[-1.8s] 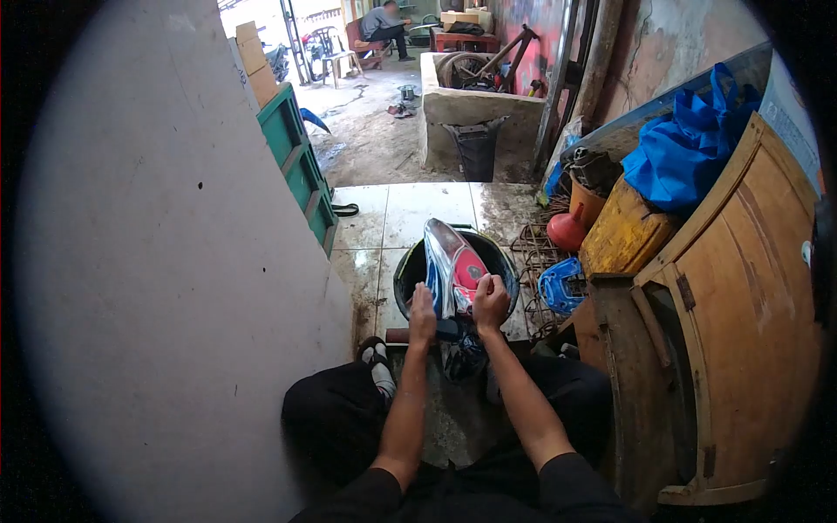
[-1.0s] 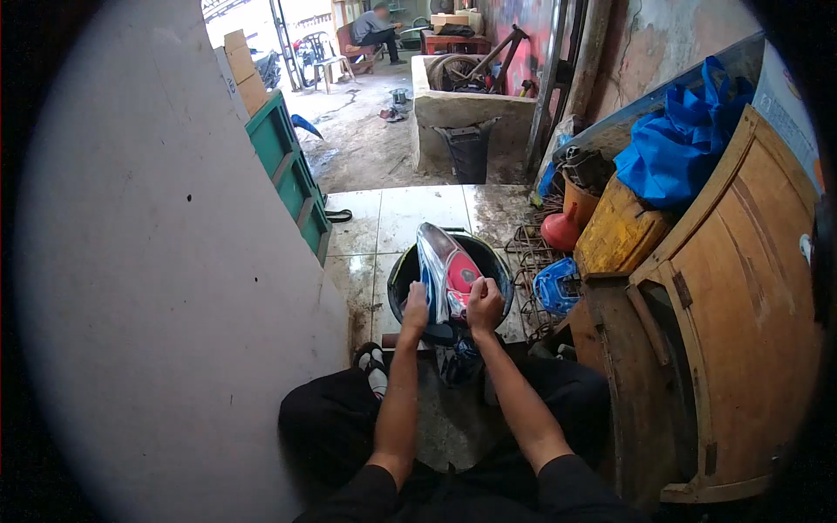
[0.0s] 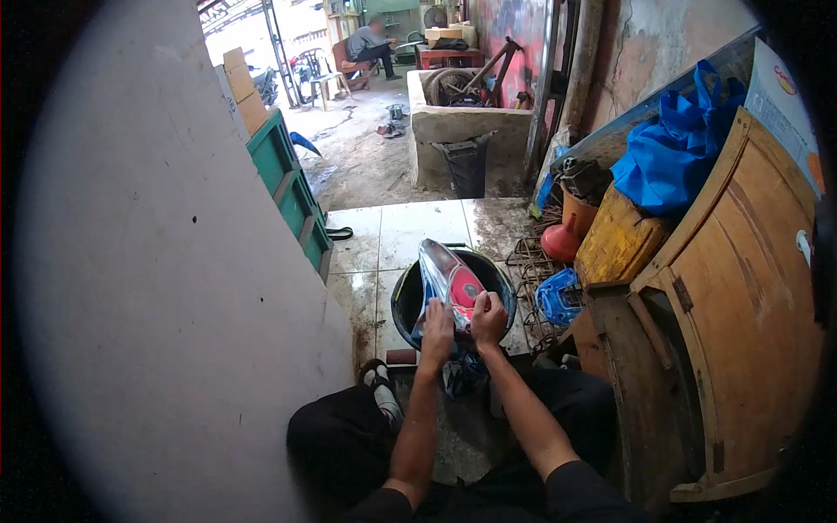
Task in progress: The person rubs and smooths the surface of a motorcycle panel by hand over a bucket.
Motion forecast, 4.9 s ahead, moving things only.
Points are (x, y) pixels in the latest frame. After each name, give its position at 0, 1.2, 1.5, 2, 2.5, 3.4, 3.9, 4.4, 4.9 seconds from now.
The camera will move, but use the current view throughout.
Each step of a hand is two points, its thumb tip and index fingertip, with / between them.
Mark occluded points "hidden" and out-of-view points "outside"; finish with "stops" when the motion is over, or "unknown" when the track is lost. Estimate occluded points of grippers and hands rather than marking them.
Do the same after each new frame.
small piece of sandpaper: (430, 311) (424, 318) (419, 316) (421, 322) (425, 319) (429, 295) stops
left hand: (451, 310)/(438, 299) (462, 322)/(431, 302) (434, 310)/(417, 304) (435, 317)/(418, 311) (443, 320)/(433, 306) (454, 296)/(441, 281) (454, 293)/(446, 278) (462, 287)/(450, 273) (470, 294)/(454, 277)

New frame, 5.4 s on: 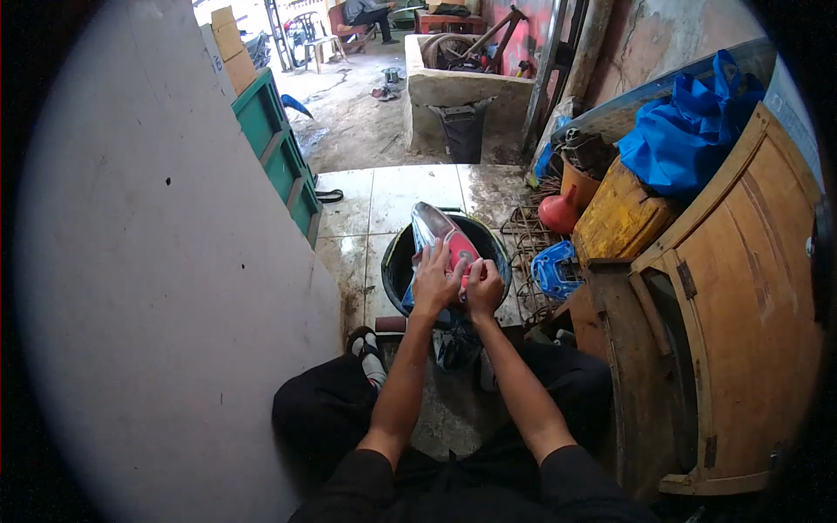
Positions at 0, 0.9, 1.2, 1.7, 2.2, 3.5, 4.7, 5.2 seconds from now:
left hand: (465, 262)/(444, 241) (465, 264)/(429, 242) (465, 272)/(428, 252) (454, 258)/(424, 246) (433, 245)/(414, 243) (456, 252)/(429, 239) (454, 255)/(425, 246) (443, 252)/(415, 244)

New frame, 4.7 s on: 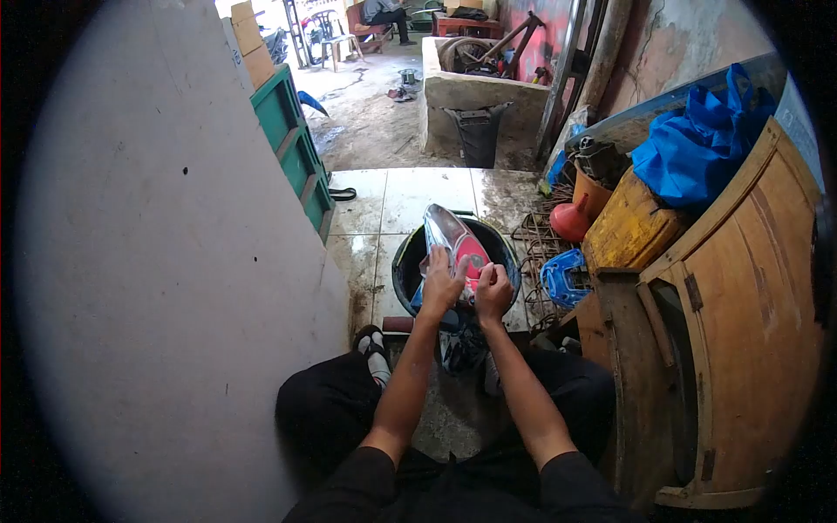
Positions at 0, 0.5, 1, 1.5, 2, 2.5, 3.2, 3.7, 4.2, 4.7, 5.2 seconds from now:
small piece of sandpaper: (429, 264) (422, 261) (424, 264) (422, 275) (425, 297) (424, 294) (420, 290) (421, 293) (426, 290) (430, 292) (434, 286)
left hand: (465, 258)/(437, 248) (454, 254)/(427, 245) (454, 256)/(427, 246) (444, 266)/(425, 260) (458, 292)/(435, 278) (455, 291)/(430, 279) (417, 286)/(417, 280) (426, 291)/(424, 281) (436, 287)/(425, 278) (441, 285)/(431, 277) (465, 289)/(441, 271)

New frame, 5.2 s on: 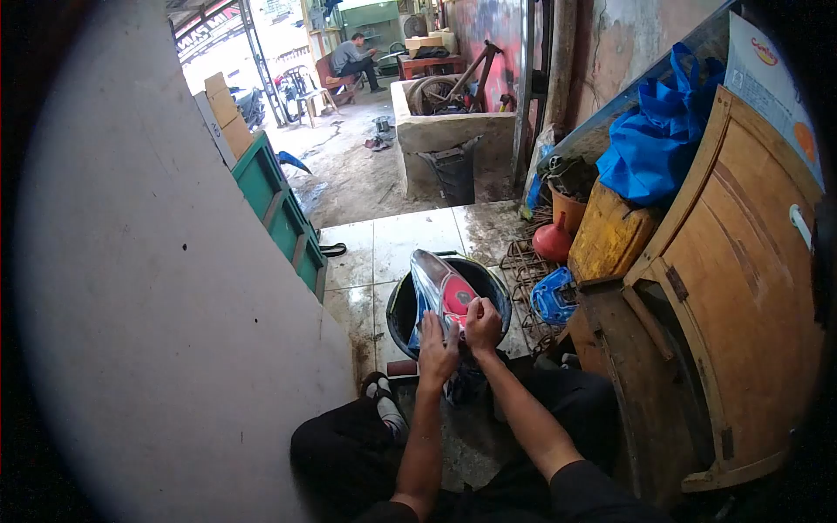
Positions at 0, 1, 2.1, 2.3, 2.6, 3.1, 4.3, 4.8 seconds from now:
small piece of sandpaper: (425, 327) (435, 286) (427, 273) (429, 277) (428, 277) (428, 282) (419, 293) (419, 291)
left hand: (454, 325)/(430, 312) (463, 291)/(454, 278) (448, 275)/(445, 268) (450, 280)/(449, 271) (451, 283)/(443, 266) (457, 286)/(437, 272) (446, 285)/(424, 281) (448, 287)/(428, 275)

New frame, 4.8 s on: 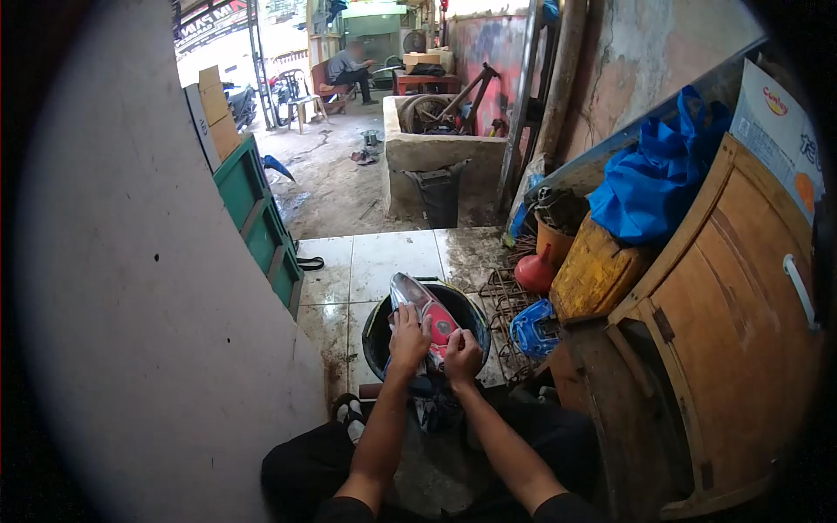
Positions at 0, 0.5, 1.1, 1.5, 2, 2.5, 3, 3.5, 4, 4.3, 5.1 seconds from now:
left hand: (429, 316)/(408, 302) (433, 320)/(411, 302) (441, 328)/(419, 313) (433, 321)/(410, 308) (441, 322)/(416, 317) (441, 321)/(413, 310) (437, 322)/(410, 308) (440, 329)/(419, 324) (438, 328)/(412, 313) (440, 327)/(413, 315) (445, 330)/(419, 320)

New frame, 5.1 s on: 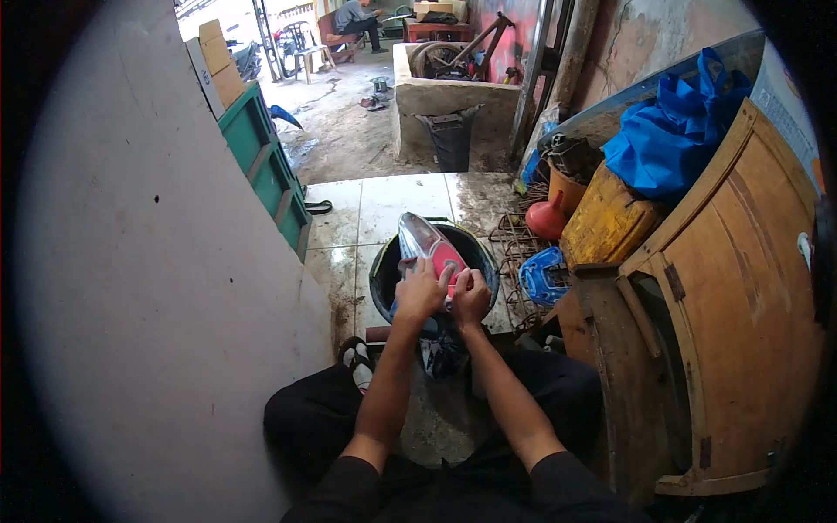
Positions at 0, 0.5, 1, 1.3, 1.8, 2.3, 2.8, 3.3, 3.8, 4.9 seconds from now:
small piece of sandpaper: (408, 267) (409, 264) (409, 264) (409, 268) (409, 267) (392, 265) (392, 261) (391, 257) (391, 252) (422, 258)
left hand: (453, 269)/(427, 259) (451, 275)/(427, 257) (448, 272)/(427, 258) (452, 276)/(427, 264) (448, 274)/(424, 257) (392, 257)/(403, 258) (413, 275)/(422, 280) (411, 274)/(420, 280) (390, 251)/(390, 254) (436, 271)/(427, 244)

